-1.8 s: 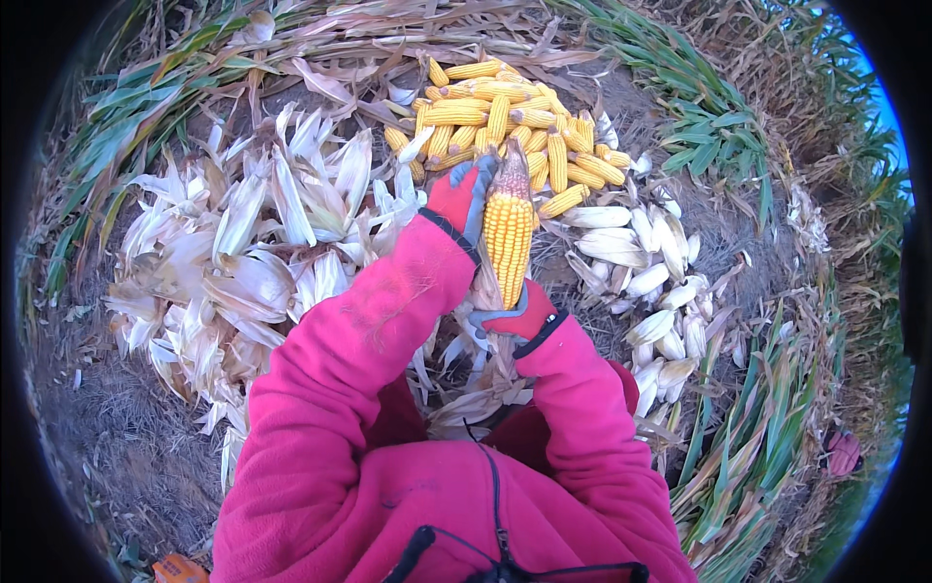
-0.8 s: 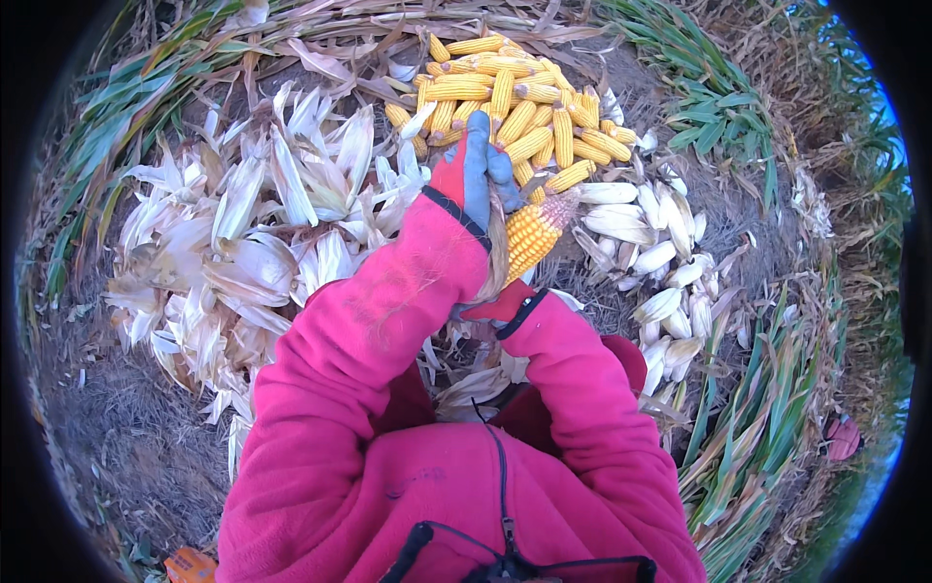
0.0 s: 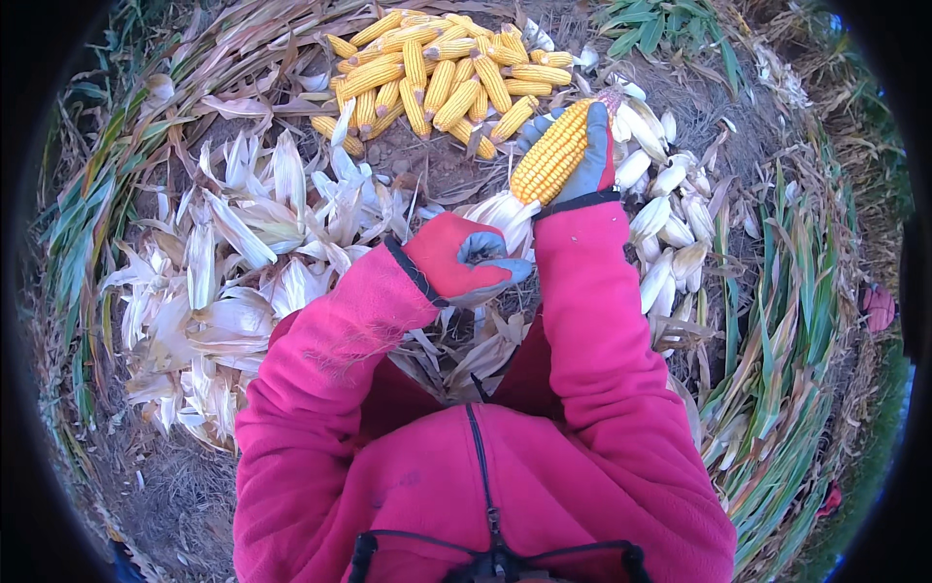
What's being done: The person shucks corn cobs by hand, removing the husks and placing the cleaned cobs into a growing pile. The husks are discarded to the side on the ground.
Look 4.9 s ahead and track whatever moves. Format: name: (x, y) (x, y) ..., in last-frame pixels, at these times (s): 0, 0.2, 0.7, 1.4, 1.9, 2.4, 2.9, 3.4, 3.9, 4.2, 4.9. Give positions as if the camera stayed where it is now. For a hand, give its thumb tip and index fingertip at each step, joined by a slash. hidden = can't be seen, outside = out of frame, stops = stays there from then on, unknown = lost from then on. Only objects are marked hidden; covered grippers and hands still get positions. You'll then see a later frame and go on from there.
ear of corn: (555, 153) (535, 158) (492, 175) (490, 188) (629, 154) (588, 302) hidden hidden hidden hidden hidden
ear of corn: (655, 280) (655, 280) (655, 280) (655, 280) (655, 280) (655, 280) (655, 280) (655, 280) (664, 275) (659, 264) (369, 188)
bunch of corn husks: (499, 226) (466, 257) (460, 295) (455, 320) (474, 274) stops
left hand: (505, 257)/(493, 265) (479, 188)/(468, 164) (500, 255)/(496, 211) (518, 269)/(523, 237) (519, 359)/(549, 297) (463, 244)/(464, 183) (474, 261)/(479, 212) (475, 275)/(487, 234) (486, 273)/(499, 238) (493, 251)/(500, 225) (385, 129)/(397, 121)
right hand: (603, 110)/(555, 114) (545, 126)/(535, 123) (478, 174)/(494, 141) (483, 189)/(494, 147) (665, 134)/(639, 125) (606, 275)/(596, 276) (590, 223)/(571, 220) (629, 334)/(624, 330) (644, 276)/(648, 281) (632, 284)/(630, 277) (473, 209)/(459, 185)

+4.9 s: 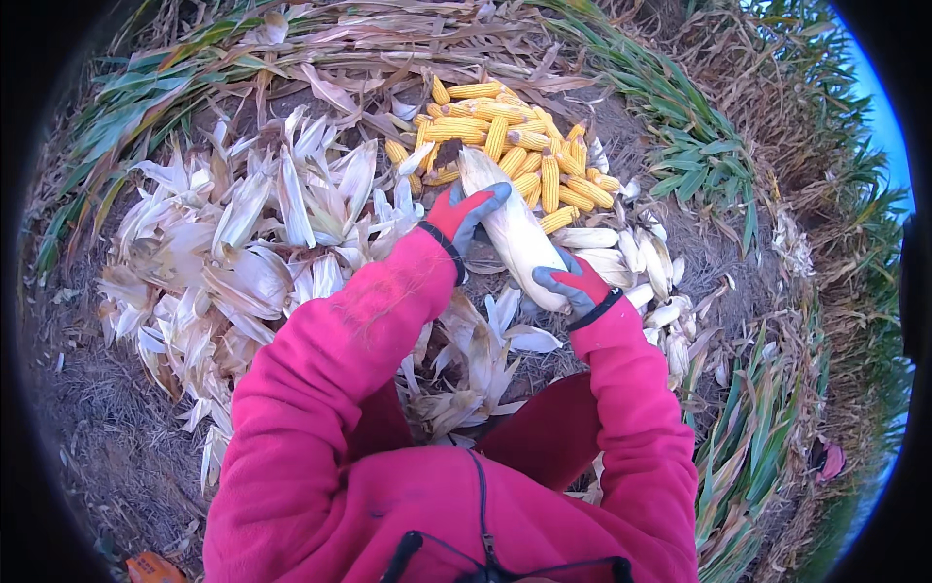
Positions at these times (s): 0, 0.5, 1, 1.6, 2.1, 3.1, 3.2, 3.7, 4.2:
ear of corn: (513, 230) (527, 228) (532, 231) (545, 225) (533, 224) (498, 229) (500, 227) (495, 239) (512, 225)
bunch of corn husks: hidden hidden hidden hidden hidden (515, 308) (522, 306) (524, 314) (470, 259)
left hand: (503, 191)/(503, 187) (485, 197)/(478, 206) (471, 194)/(473, 211) (516, 438)/(525, 423) (495, 220)/(493, 219) (459, 203)/(466, 194) (466, 199)/(470, 189) (456, 191)/(469, 218) (443, 183)/(453, 185)
right hand: (540, 280)/(525, 258) (547, 292)/(568, 237) (549, 289)/(576, 240) (570, 226)/(526, 232) (549, 253)/(534, 245) (526, 308)/(509, 273) (537, 306)/(511, 275) (548, 317)/(507, 284) (543, 235)/(529, 200)

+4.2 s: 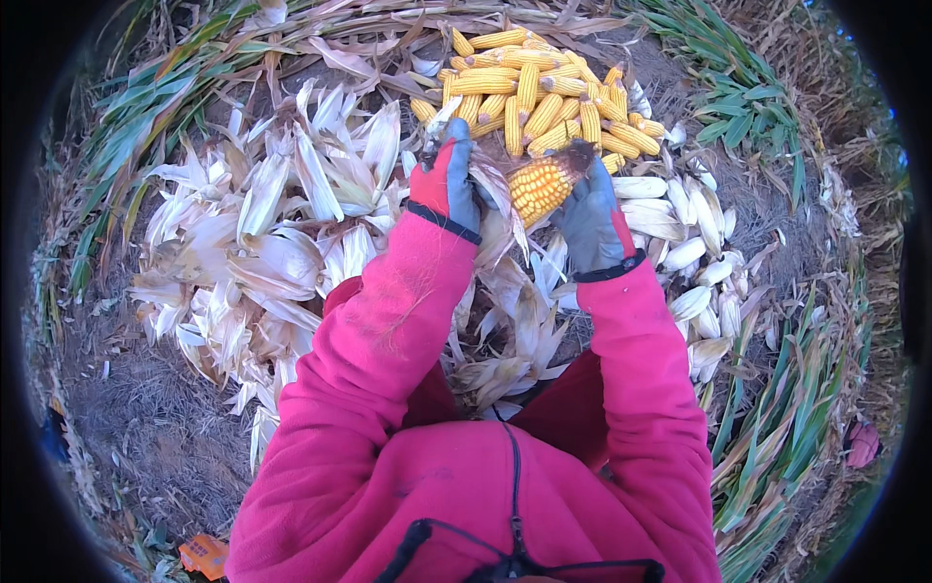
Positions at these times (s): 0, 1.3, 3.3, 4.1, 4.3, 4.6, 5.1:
ear of corn: (539, 189) (623, 185) (612, 206) (538, 149) (516, 151) (502, 190) (517, 217)
bunch of corn husks: (499, 226) (565, 212) (541, 311) (514, 298) (511, 297) (517, 303) (516, 312)
left hand: (459, 143)/(472, 143) (597, 209)/(595, 253) (563, 188)/(588, 178) (560, 145)/(547, 121) (533, 130)/(523, 112) (465, 91)/(497, 110) (450, 108)/(463, 132)
right hand: (580, 195)/(562, 152) (693, 160)/(671, 150) (640, 150)/(638, 143) (510, 233)/(528, 182) (507, 247)/(526, 200) (513, 274)/(521, 218) (506, 282)/(511, 225)

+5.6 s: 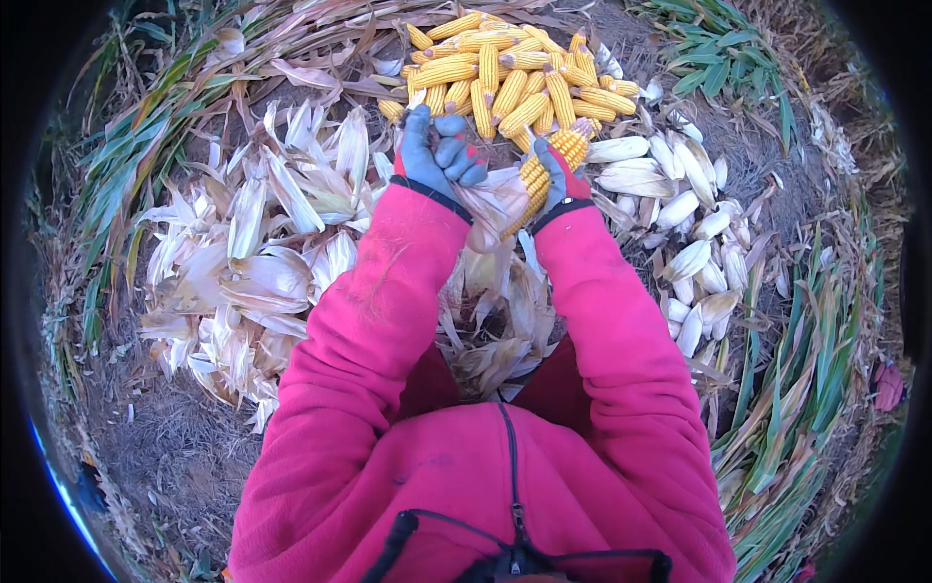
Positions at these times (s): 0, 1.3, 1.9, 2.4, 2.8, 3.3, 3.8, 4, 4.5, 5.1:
ear of corn: (542, 178) (657, 164) (490, 152) (529, 182) (455, 199) (563, 202) (667, 233) (644, 321) (589, 83) (589, 83)
bunch of corn husks: (492, 211) (543, 219) (475, 277) (483, 314) (462, 340) (520, 314) (513, 283) stops
left hand: (411, 112)/(432, 133) (494, 227)/(499, 192) (537, 208)/(533, 159) (554, 274)/(555, 227) (547, 273)/(549, 243) (561, 290)/(575, 270) (528, 323)/(567, 262) (495, 275)/(524, 208) (505, 276)/(526, 227) (511, 275)/(538, 236)
right hand: (541, 144)/(540, 141) (723, 155)/(712, 142) (536, 165)/(564, 127) (605, 170)/(603, 133) (505, 270)/(523, 200) (660, 153)/(616, 156) (705, 213)/(706, 204) (644, 304)/(654, 294) (639, 207)/(659, 193) (662, 343)/(680, 343)

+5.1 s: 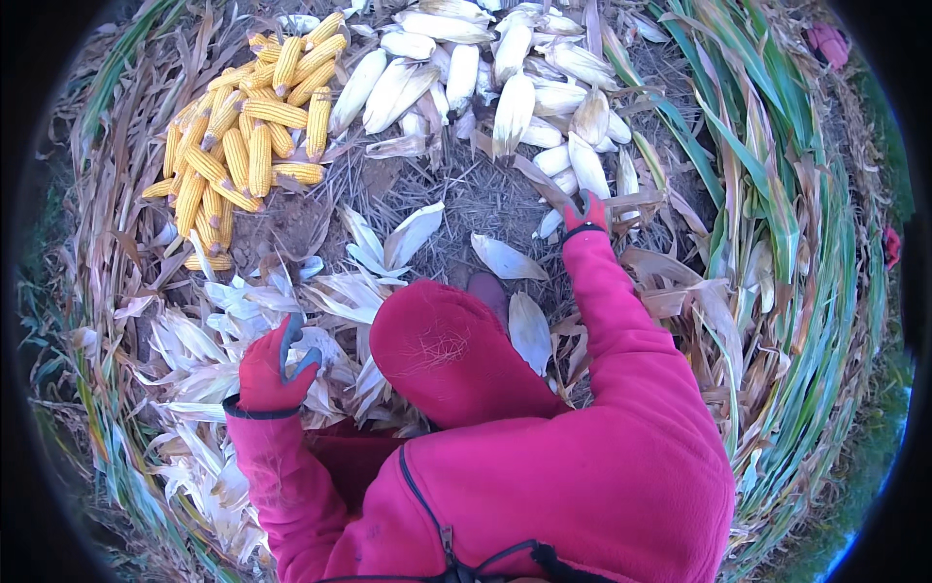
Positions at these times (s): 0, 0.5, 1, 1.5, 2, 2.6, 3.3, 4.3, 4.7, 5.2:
ear of corn in white husk: (588, 166) (589, 194) (528, 171) (450, 149) stops
large ear of corn: (358, 89) (358, 89) (358, 89) (358, 89) (358, 89) (372, 130) (206, 293) (188, 334) (129, 360) (172, 336)
left hand: (311, 364)/(293, 316) (322, 367)/(297, 322) (322, 401)/(296, 353) (291, 435)/(256, 390) (299, 406)/(270, 361) (309, 416)/(279, 373) (299, 379)/(253, 316) (273, 323)/(220, 289) (209, 344)/(205, 281) (193, 281)/(201, 262)
right hand: (568, 207)/(587, 191) (562, 221)/(593, 213) unknown

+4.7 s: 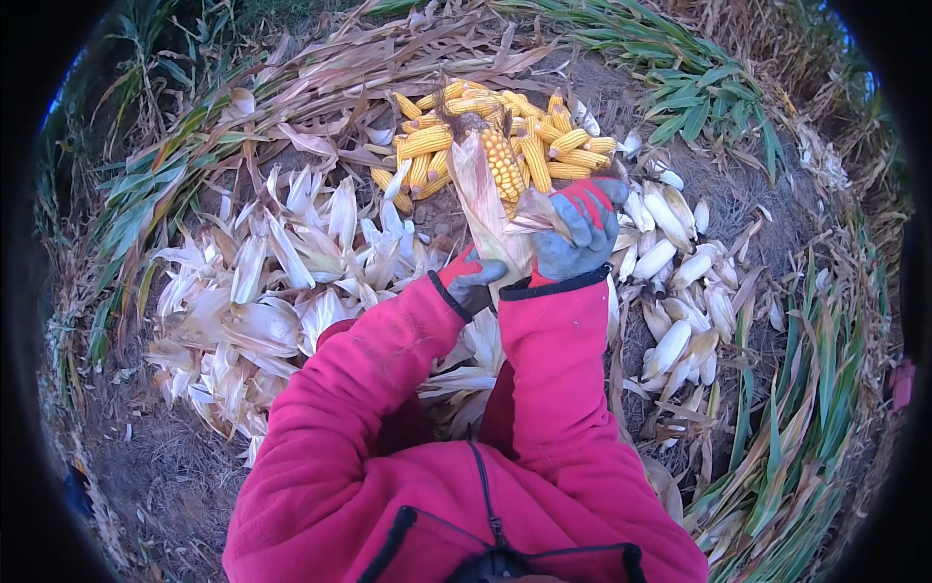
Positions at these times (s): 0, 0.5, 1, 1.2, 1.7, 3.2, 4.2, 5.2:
large ear of corn: (492, 189) (449, 206) (370, 201) (344, 212) (409, 197) (400, 239) (556, 221) (567, 227)
left hand: (502, 248)/(519, 219) (459, 198)/(469, 196) (373, 169)/(380, 165) (336, 170)/(343, 165) (422, 173)/(408, 149) (353, 161)/(406, 164) (314, 173)/(330, 203) (499, 273)/(483, 233)
right hand: (613, 190)/(621, 200) (539, 181)/(525, 183) (479, 232)/(452, 260) (477, 272)/(454, 304) (436, 280)/(477, 221) (418, 319)/(440, 260) (613, 201)/(600, 181) (570, 207)/(602, 197)

